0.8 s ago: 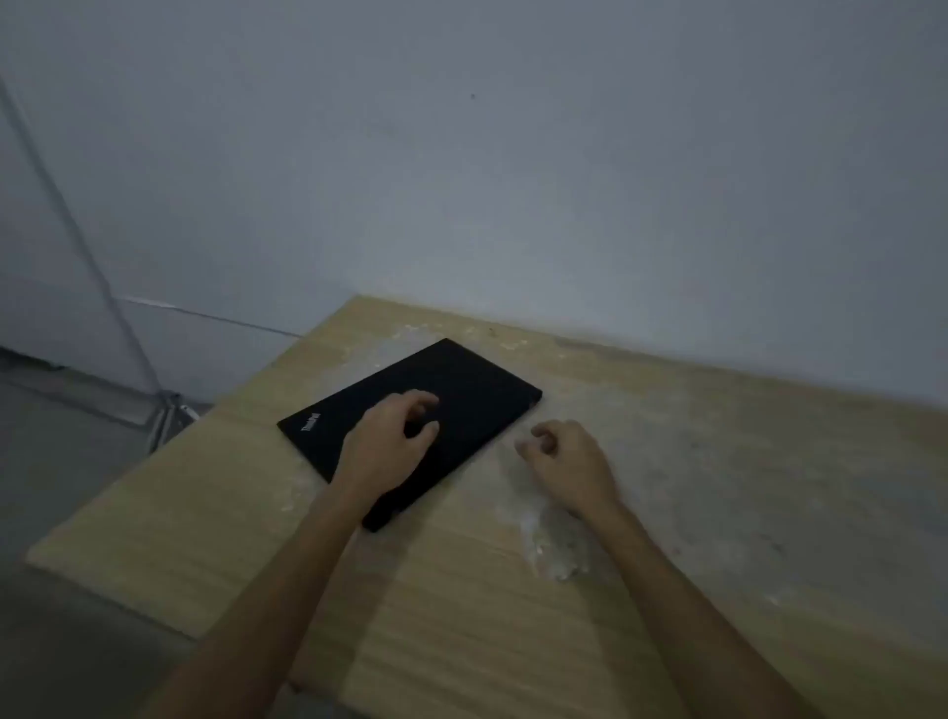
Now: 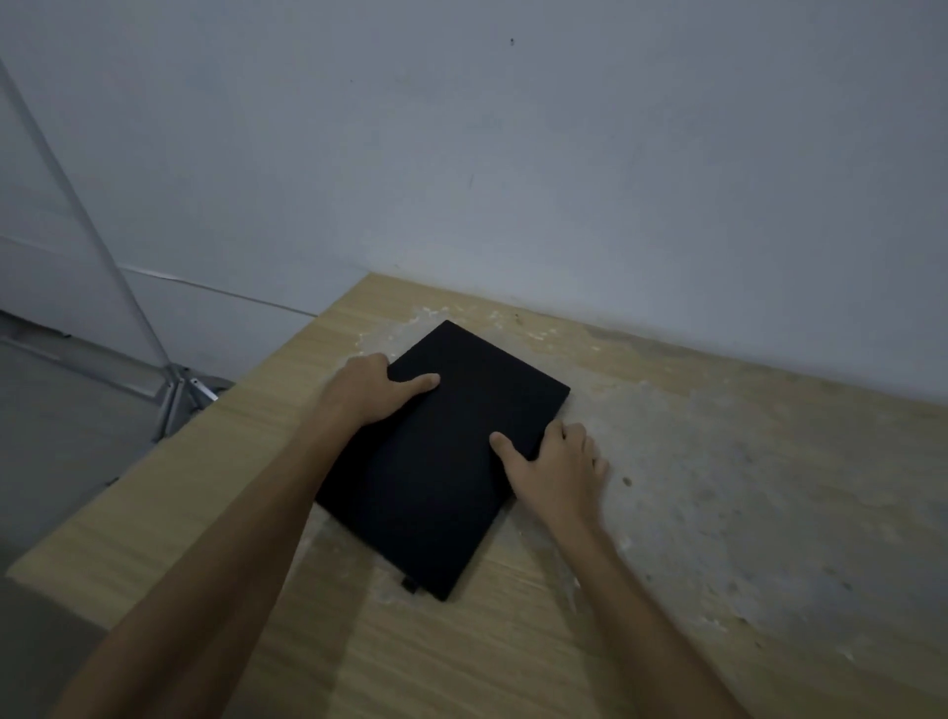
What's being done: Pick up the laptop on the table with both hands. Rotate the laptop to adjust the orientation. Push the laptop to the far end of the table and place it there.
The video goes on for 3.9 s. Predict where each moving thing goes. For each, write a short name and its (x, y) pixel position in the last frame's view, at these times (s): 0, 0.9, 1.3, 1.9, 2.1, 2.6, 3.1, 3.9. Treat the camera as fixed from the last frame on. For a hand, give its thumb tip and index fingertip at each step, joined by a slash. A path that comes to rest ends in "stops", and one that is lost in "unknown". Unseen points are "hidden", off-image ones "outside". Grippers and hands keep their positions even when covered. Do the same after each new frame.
black ThinkPad laptop: (437, 449) (523, 450) (644, 515) (735, 526) (738, 513) (764, 534) (742, 423) (737, 413)
left hand: (442, 378)/(392, 390) (433, 386)/(444, 387) (489, 379)/(489, 385) (544, 396)/(554, 393) (560, 401)/(565, 402) (618, 429)/(624, 441) (654, 376)/(629, 358) (657, 406)/(624, 367)
right hand: (497, 431)/(542, 430) (610, 414)/(616, 430) (765, 399)/(803, 470) (906, 412)/(944, 381) (902, 490)/(867, 471) (896, 523)/(869, 524) (836, 420)/(830, 441) (805, 436)/(827, 419)

